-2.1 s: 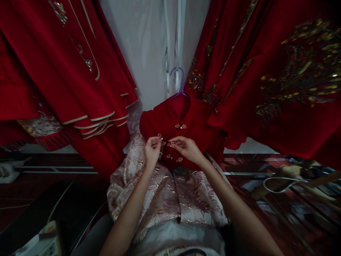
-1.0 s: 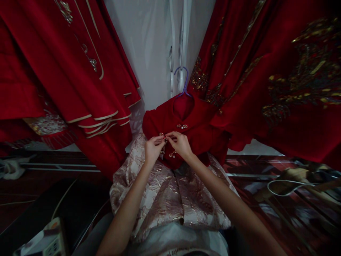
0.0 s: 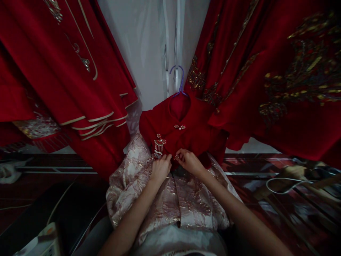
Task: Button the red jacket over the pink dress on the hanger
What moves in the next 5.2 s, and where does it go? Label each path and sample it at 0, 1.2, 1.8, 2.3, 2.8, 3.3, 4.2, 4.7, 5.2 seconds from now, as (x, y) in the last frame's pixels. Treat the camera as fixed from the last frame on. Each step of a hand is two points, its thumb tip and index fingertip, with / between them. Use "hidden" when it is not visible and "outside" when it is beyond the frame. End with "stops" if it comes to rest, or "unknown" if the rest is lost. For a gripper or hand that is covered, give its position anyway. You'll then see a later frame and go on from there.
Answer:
left hand: (169, 162)/(172, 157) (170, 161)/(172, 158) (170, 163)/(171, 159) (169, 162)/(170, 159) (170, 163)/(172, 164) (172, 162)/(171, 161) (163, 140)/(164, 139) (172, 138)/(171, 140) (184, 129)/(183, 127)
right hand: (179, 159)/(176, 155) (174, 159)/(175, 158) (180, 154)/(177, 153) (176, 161)/(173, 158) (174, 162)/(173, 160) (174, 163)/(173, 160) (191, 161)/(188, 159) (193, 173)/(188, 171) (201, 177)/(194, 175)

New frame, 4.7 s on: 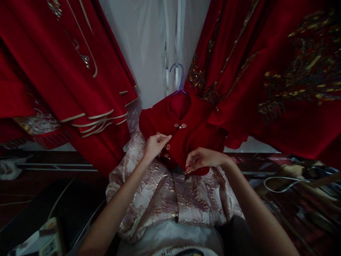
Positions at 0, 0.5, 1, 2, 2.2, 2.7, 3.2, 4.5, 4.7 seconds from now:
red jacket with jeweled clasps: (181, 133) (184, 134) (184, 134) (178, 108) (180, 110) (134, 142) stops
pink brocade dress: (172, 194) (172, 194) (172, 194) (172, 194) (172, 194) (172, 194) (176, 176) (177, 184) (178, 184)
left hand: (171, 136)/(170, 138) (183, 127)/(182, 125) (183, 128)/(182, 125) (150, 120)/(156, 109) (141, 112)/(140, 103) (136, 132)/(136, 134) (149, 108)/(153, 109) (185, 135)/(183, 137) (183, 138)/(181, 139)
right hand: (191, 170)/(186, 168) (199, 174)/(192, 172) (195, 166)/(187, 162) (196, 121)/(208, 112) (210, 110)/(216, 102) (229, 105)/(221, 120) (213, 108)/(211, 105) (222, 125)/(219, 126) (230, 124)/(229, 124)

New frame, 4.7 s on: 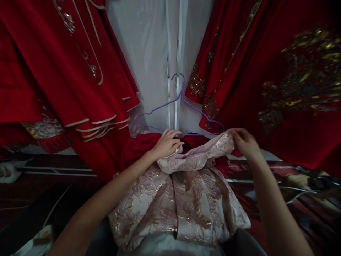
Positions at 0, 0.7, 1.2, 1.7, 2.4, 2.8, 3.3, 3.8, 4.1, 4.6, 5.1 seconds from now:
red jacket with jeweled clasps: (139, 148) (139, 148) (139, 148) (139, 148) (139, 148) (136, 158) (134, 148) (162, 138) (163, 133) (172, 123) (168, 130)
pink brocade dress: (178, 192) (178, 191) (178, 184) (175, 183) (175, 183) (176, 184) (176, 185) (177, 189) (175, 204) stops
left hand: (184, 145)/(182, 146) (184, 145)/(182, 146) (163, 126)/(162, 128) (129, 124)/(131, 126) (142, 120)/(143, 125) (143, 140)/(141, 140) (140, 107)/(140, 112) (168, 111)/(165, 116) (165, 116)/(163, 120) (165, 117)/(163, 119) (168, 119)/(165, 120)
right hand: (231, 131)/(229, 131) (232, 125)/(230, 124) (208, 113)/(208, 116) (208, 113)/(210, 115) (209, 113)/(210, 116) (209, 113)/(210, 115) (209, 114)/(212, 117) (204, 112)/(210, 121) unknown

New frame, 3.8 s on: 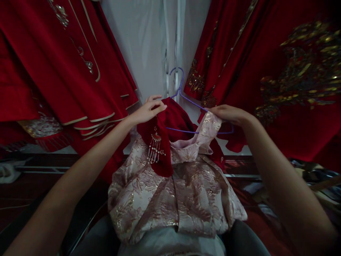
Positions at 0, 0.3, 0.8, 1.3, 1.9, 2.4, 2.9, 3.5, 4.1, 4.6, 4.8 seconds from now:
red jacket with jeweled clasps: (161, 132) (162, 129) (171, 119) (171, 125) (175, 133) (180, 134) (179, 137) stops
pink brocade dress: (176, 183) (173, 198) stops
left hand: (167, 107)/(164, 112) (164, 113)/(161, 117) (164, 114)/(162, 116) (166, 116)/(163, 117) (169, 122)/(165, 120) (181, 124)/(180, 126) (178, 133)/(178, 125) (181, 135)/(178, 131) (182, 133)/(182, 129) (181, 134)/(184, 130) (181, 134)/(184, 131)

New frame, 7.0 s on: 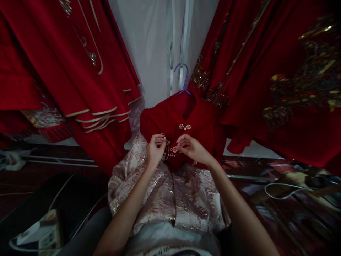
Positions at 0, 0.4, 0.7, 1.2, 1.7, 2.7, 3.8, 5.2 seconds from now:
left hand: (166, 141)/(163, 137) (166, 141)/(164, 136) (168, 140)/(166, 136) (167, 139)/(166, 137) (172, 156)/(172, 151) (168, 160)/(170, 158) (168, 159)/(168, 156) (170, 162)/(170, 160)
right hand: (178, 147)/(179, 143) (173, 137)/(173, 134) (172, 136)/(171, 135) (170, 136)/(170, 135) (186, 144)/(183, 143) (186, 157)/(186, 151) (173, 156)/(173, 154) (174, 163)/(173, 159)

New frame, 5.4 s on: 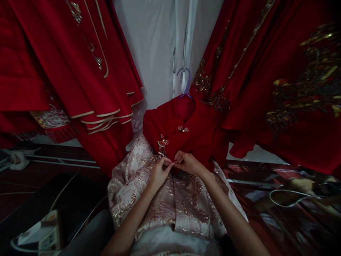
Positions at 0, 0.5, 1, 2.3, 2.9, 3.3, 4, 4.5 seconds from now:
red jacket with jeweled clasps: (184, 135) (184, 137) (184, 137) (186, 138) (186, 137) (183, 115) (138, 155) (138, 155)
pink brocade dress: (173, 198) (173, 198) (173, 198) (173, 198) (173, 198) (173, 198) (178, 180) (178, 181)
left hand: (173, 164)/(172, 164) (165, 142)/(167, 141) (166, 141)/(167, 142) (185, 127)/(185, 130) (163, 129)/(162, 113) (142, 112)/(143, 106) (141, 128)/(143, 124) (150, 116)/(153, 115)
right hand: (175, 165)/(175, 161) (184, 171)/(186, 166) (182, 172)/(185, 166) (189, 175)/(188, 170) (179, 129)/(188, 119) (212, 110)/(218, 106) (225, 120)/(228, 120) (222, 114)/(217, 114)

